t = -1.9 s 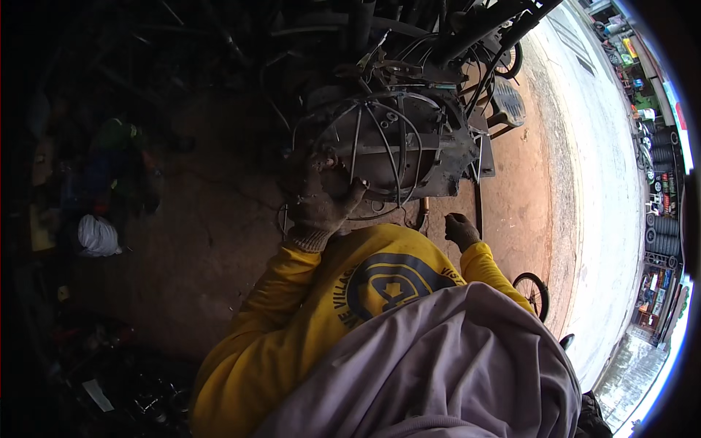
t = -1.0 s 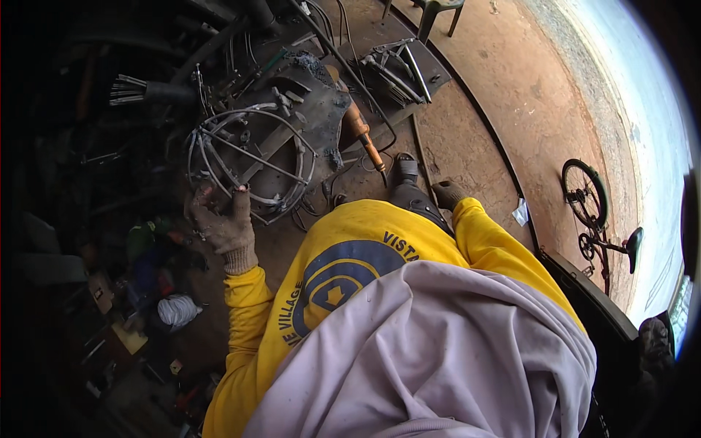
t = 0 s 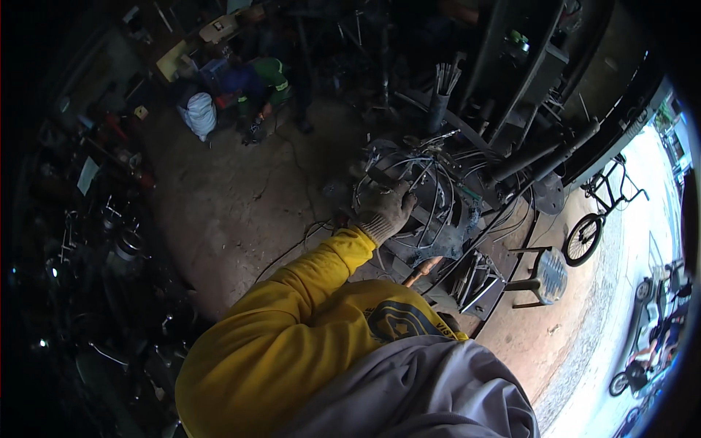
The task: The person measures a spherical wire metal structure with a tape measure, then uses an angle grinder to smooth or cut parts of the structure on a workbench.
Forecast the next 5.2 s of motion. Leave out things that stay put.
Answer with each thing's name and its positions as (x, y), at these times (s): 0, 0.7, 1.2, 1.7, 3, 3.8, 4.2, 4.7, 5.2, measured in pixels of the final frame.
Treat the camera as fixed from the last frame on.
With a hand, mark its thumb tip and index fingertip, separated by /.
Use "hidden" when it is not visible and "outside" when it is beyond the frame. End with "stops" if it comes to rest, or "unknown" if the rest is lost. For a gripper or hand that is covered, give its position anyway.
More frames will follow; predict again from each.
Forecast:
spherical wire metal frame: (410, 203) (440, 198) (449, 197) (449, 197) hidden hidden hidden hidden hidden
yellow tape measure: hidden hidden hidden hidden hidden hidden hidden (195, 66) (182, 131)
left hand: (412, 196)/(401, 187) (401, 210)/(400, 181) (322, 217)/(320, 204) (243, 304)/(239, 308) (178, 131)/(178, 135) (225, 42)/(229, 39) (223, 43)/(227, 39) (191, 69)/(202, 63) (180, 124)/(187, 132)
right hand: (435, 303)/(433, 309) (408, 293)/(409, 298) (394, 299)/(397, 300) (371, 295)/(375, 297) (244, 138)/(243, 144) (210, 126)/(206, 131) (188, 137)/(184, 143) (198, 104)/(204, 109) (180, 127)/(190, 133)

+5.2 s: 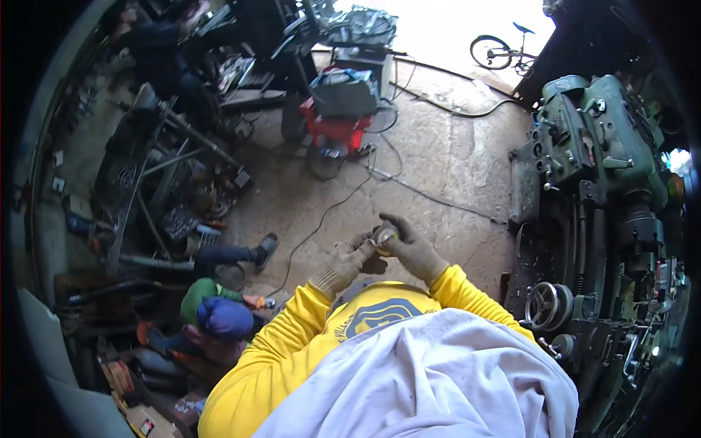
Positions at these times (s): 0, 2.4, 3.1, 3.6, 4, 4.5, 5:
spherical wire metal frame: hidden (352, 60) (354, 45) stops
yellow tape measure: (384, 238) (399, 6) outside outside stops
left hand: (377, 242)/(379, 235) (375, 15)/(352, 11) (377, 3)/outside stops
right hand: (383, 238)/(381, 216) (400, 6)/(395, 10) outside outside stops

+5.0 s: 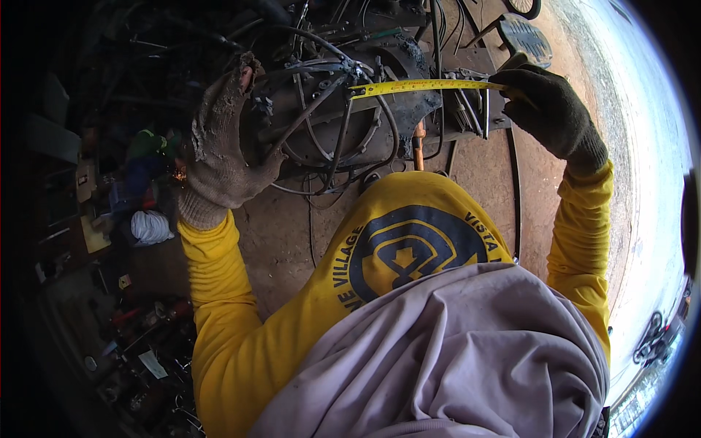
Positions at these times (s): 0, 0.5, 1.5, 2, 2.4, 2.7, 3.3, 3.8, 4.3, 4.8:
spherical wire metal frame: (322, 108) (324, 104) (339, 111) (340, 112) (319, 112) (312, 111) (318, 110) (316, 120) (319, 124) (315, 118)
yellow tape measure: (515, 93) (519, 98) (541, 62) (531, 58) (538, 84) (510, 133) (490, 139) (499, 130) stops
left hand: (268, 143)/(248, 63) (279, 134)/(279, 71) (264, 130)/(300, 67) (255, 136)/(290, 76) (259, 132)/(269, 66) (261, 139)/(249, 69) (272, 140)/(246, 68) (269, 148)/(243, 76) (273, 147)/(254, 73) (269, 142)/(252, 74)
right hand: (507, 101)/(495, 78) (514, 108)/(500, 84) (538, 68)/(518, 46) (522, 66)/(503, 43) (541, 95)/(522, 68) (512, 137)/(498, 118) (482, 144)/(475, 123) (487, 140)/(479, 117) (486, 137)/(481, 116) (486, 135)/(479, 111)

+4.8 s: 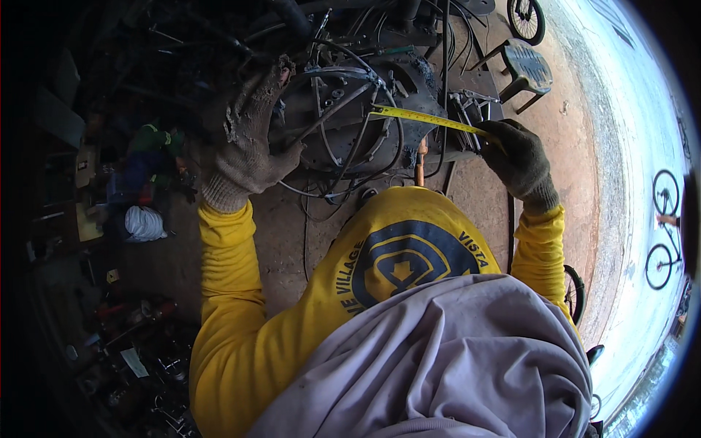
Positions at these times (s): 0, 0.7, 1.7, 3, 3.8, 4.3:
yellow tape measure: (494, 140) (495, 131) (500, 123) (501, 117) (506, 113) (502, 129)
right hand: (486, 147)/(481, 126) (487, 139)/(484, 118) (492, 131)/(486, 107) (495, 128)/(486, 101) (500, 119)/(494, 99) (497, 139)/(488, 116)

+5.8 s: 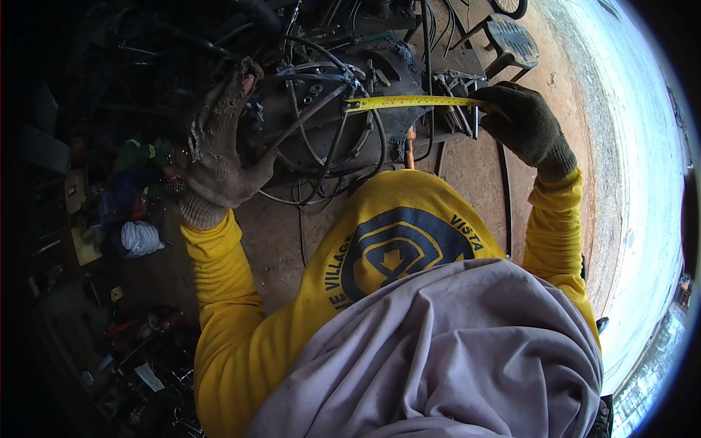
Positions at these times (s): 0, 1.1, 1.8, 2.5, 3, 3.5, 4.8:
spherical wire metal frame: (315, 118) (322, 124) (317, 125) (318, 120) (319, 119) (320, 119) (328, 129)
yellow tape measure: (492, 107) (510, 74) (500, 100) (498, 108) (497, 105) (497, 106) (504, 55)
left hand: (261, 145)/(250, 72) (267, 148)/(268, 78) (253, 153)/(251, 80) (253, 146)/(246, 78) (260, 143)/(252, 75) (261, 143)/(255, 75) (257, 164)/(269, 101)
right hand: (487, 121)/(475, 95) (503, 84)/(491, 61) (495, 104)/(480, 85) (492, 115)/(479, 92) (491, 113)/(479, 92) (489, 112)/(478, 91) (501, 61)/(488, 45)

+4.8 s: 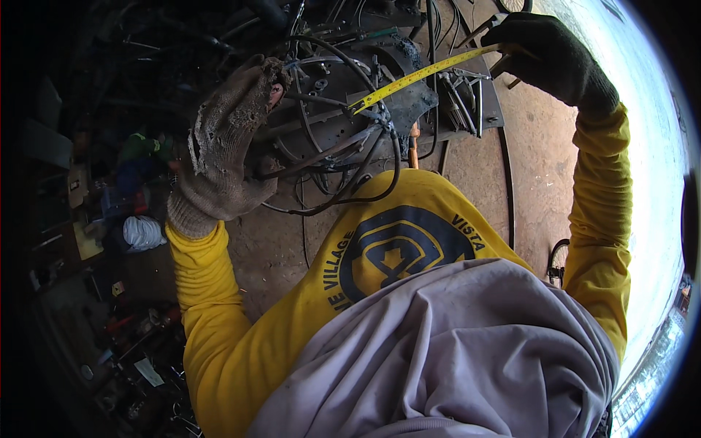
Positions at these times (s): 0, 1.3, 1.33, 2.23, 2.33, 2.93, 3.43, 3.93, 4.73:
spherical wire metal frame: (328, 124) (329, 125) (329, 125) (327, 125) (327, 125) (327, 126) (325, 126) (300, 117) (282, 130)
yellow tape measure: (510, 50) (504, 41) (504, 40) (488, 26) (488, 26) (489, 28) (487, 31) hidden hidden
left hand: (255, 159)/(267, 94) (251, 158)/(272, 83) (252, 158)/(272, 83) (257, 159)/(261, 94) (257, 158)/(261, 93) (253, 159)/(263, 90) (260, 159)/(261, 88) (260, 148)/(245, 89) (278, 156)/(217, 119)
right hand: (508, 56)/(494, 40) (501, 53)/(484, 34) (500, 52)/(484, 33) (484, 36)/(469, 20) (483, 37)/(469, 20) (485, 40)/(469, 21) (489, 43)/(471, 23) (448, 66)/(440, 63) (332, 50)/(345, 31)

